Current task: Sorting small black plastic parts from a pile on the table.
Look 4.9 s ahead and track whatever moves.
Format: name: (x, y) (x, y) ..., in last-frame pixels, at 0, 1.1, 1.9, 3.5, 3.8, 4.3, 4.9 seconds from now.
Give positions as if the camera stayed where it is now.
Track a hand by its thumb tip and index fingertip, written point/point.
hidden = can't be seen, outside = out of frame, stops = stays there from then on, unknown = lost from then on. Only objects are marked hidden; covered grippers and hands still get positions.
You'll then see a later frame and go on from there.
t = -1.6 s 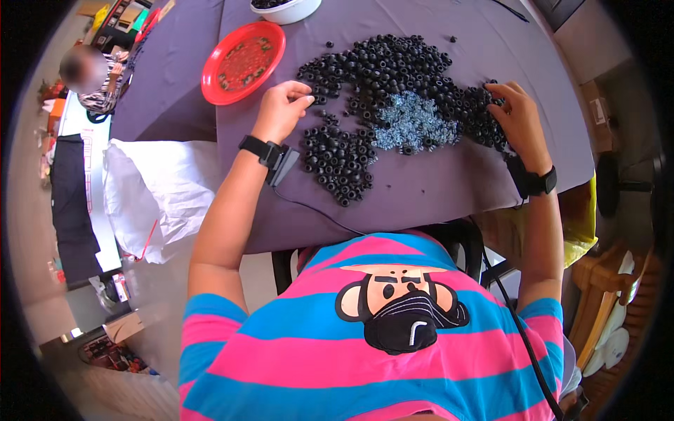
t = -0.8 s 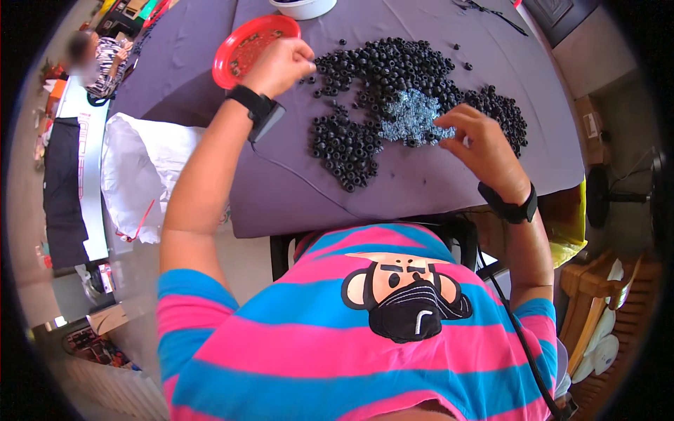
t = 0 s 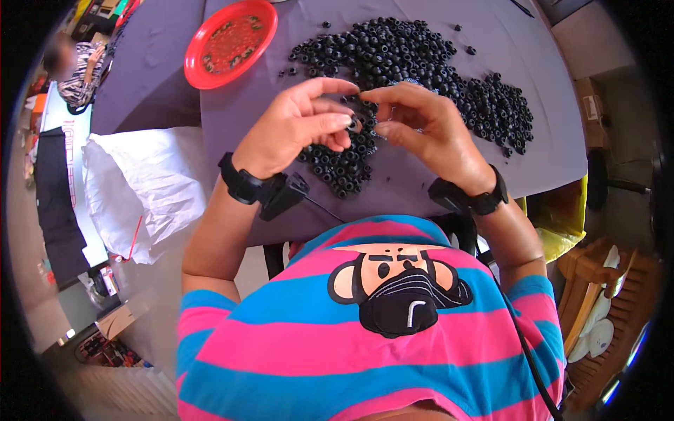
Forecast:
round black plastic shell: (353, 123) (363, 159) (368, 147) (348, 145) (355, 147) (365, 150) (379, 180)
translucent blue plastic insert: hidden hidden (398, 143) hidden hidden (374, 147) hidden
left hand: (346, 114)/(354, 94) (356, 159)/(360, 162) (359, 147)/(364, 150) (341, 142)/(347, 143) unknown
right hand: (382, 133)/(369, 104) (413, 164)/(409, 156) (408, 143)/(403, 135) (393, 149)/(391, 144) (391, 156)/(390, 153) (382, 154)/(382, 149) (380, 185)/(378, 173)

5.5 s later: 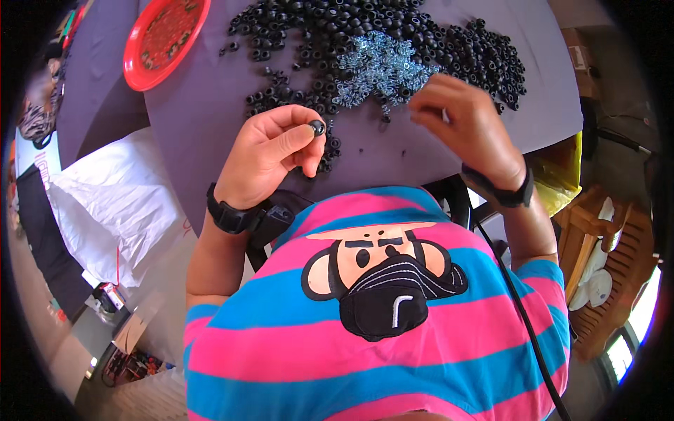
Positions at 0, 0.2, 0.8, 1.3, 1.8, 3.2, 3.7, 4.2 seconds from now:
round black plastic shell: (317, 127) (320, 125) (339, 127) (351, 123) (357, 127) (373, 149) (373, 154) (465, 69)
small black plastic plug: (385, 119) (386, 125) (365, 120) (370, 124) (368, 131) (381, 153) hidden hidden
left hand: (308, 125)/(321, 126) (311, 124)/(323, 124) (330, 127)/(340, 125) (343, 123)/(351, 121) (349, 127)/(357, 125) (365, 146)/(370, 154) (367, 154)/(370, 155) (297, 60)/(297, 57)
right hand: (423, 112)/(420, 104) (399, 130)/(395, 120) (372, 129)/(371, 119) (378, 128)/(372, 116) (375, 135)/(376, 129) (388, 172)/(369, 143) (376, 169)/(372, 152) (461, 78)/(459, 65)

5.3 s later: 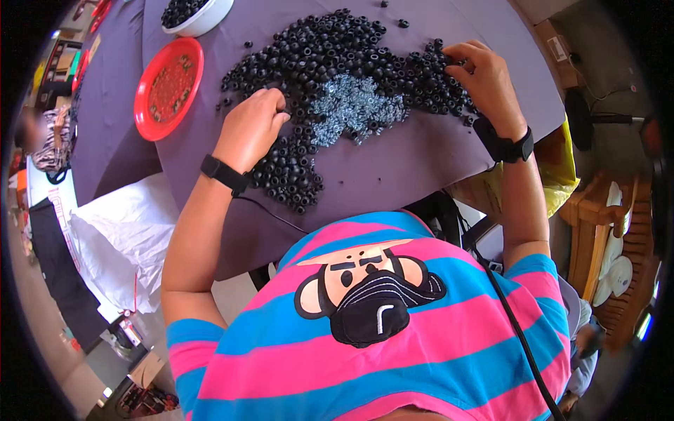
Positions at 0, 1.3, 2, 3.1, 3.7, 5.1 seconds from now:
round black plastic shell: (284, 107) (318, 168) (329, 167) (306, 166) (305, 157) (316, 145)
translucent blue plastic insert: hidden (378, 128) (341, 158) hidden hidden hidden
left hand: (283, 115)/(275, 109) (308, 169)/(319, 161) (320, 166)/(331, 156) (296, 165)/(304, 155) (295, 158)/(309, 148) (302, 146)/(311, 138)
right hand: (455, 68)/(449, 50) (383, 132)/(376, 125) (350, 160)/(345, 155) (342, 157)/(340, 151) (351, 151)/(346, 147) (332, 147)/(334, 144)

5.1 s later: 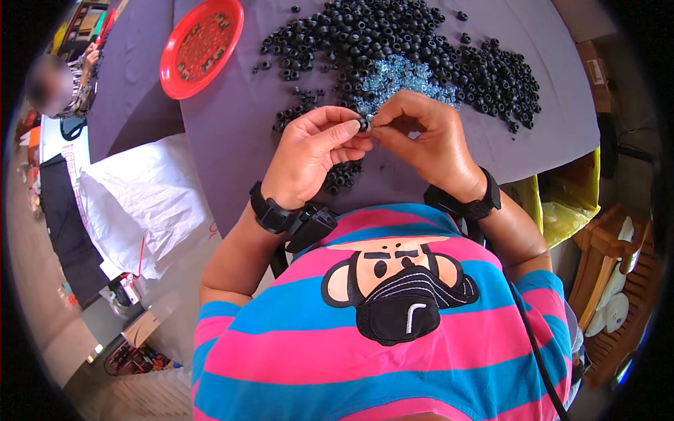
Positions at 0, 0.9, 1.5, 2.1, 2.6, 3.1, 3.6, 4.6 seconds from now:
round black plastic shell: (361, 124) (368, 176) (315, 138) (349, 131) (367, 138) (368, 142) (370, 144) (374, 152)
small black plastic plug: hidden hidden hidden (377, 123) (384, 136) (378, 145) (378, 149) (380, 155)
left hand: (346, 123)/(357, 115) (361, 174)/(371, 170) (303, 137)/(318, 135) (334, 130)/(351, 127) (354, 136)/(368, 134) (356, 140)/(368, 137) (360, 143)/(370, 141) (367, 151)/(374, 153)
right hand: (380, 130)/(383, 126) (370, 187)/(366, 175) (334, 85)/(333, 82) (385, 122)/(371, 118) (393, 140)/(385, 127) (386, 152)/(382, 139) (385, 155)/(383, 145) (385, 158)/(385, 144)

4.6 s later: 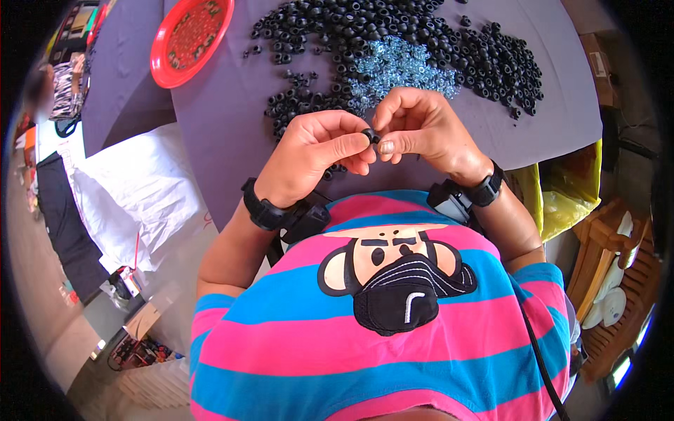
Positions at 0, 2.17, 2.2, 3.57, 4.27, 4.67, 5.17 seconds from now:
round black plastic shell: (370, 136) (483, 60) (483, 63) hidden hidden hidden hidden
round black plastic shell: hidden (310, 52) (312, 53) (346, 131) (365, 133) stops
left hand: (362, 135)/(370, 137) (309, 59)/(309, 45) (310, 60)/(310, 46) (334, 120)/(355, 121) (357, 131)/(363, 125) (362, 141)/(359, 125) (361, 145)/(363, 128)
right hand: (381, 142)/(381, 127) (486, 72)/(483, 47) (482, 74)/(479, 49) (405, 132)/(394, 116) (376, 141)/(367, 124) (382, 129)/(373, 121) (379, 142)/(378, 131)

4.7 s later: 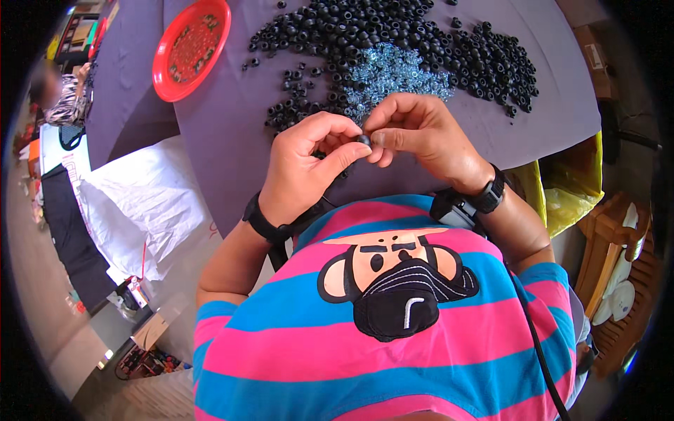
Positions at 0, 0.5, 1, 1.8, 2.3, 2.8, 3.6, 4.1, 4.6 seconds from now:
round black plastic shell: (362, 141) (363, 144) (364, 145) (343, 133) (312, 129) (324, 133) (365, 188) (322, 135) (325, 133)
left hand: (359, 148)/(355, 132) (358, 151)/(358, 134) (359, 151)/(359, 138) (336, 133)/(339, 130) (303, 129)/(312, 124) (313, 130)/(324, 130) (360, 184)/(365, 185) (313, 137)/(326, 134) (314, 131)/(327, 130)
right hand: (377, 135)/(368, 127) (375, 147)/(374, 137) (377, 148)/(379, 137) (392, 144)/(393, 132) (380, 126)/(374, 120) (371, 128)/(365, 121) (372, 194)/(361, 183) (419, 101)/(412, 91) (394, 136)/(385, 125)

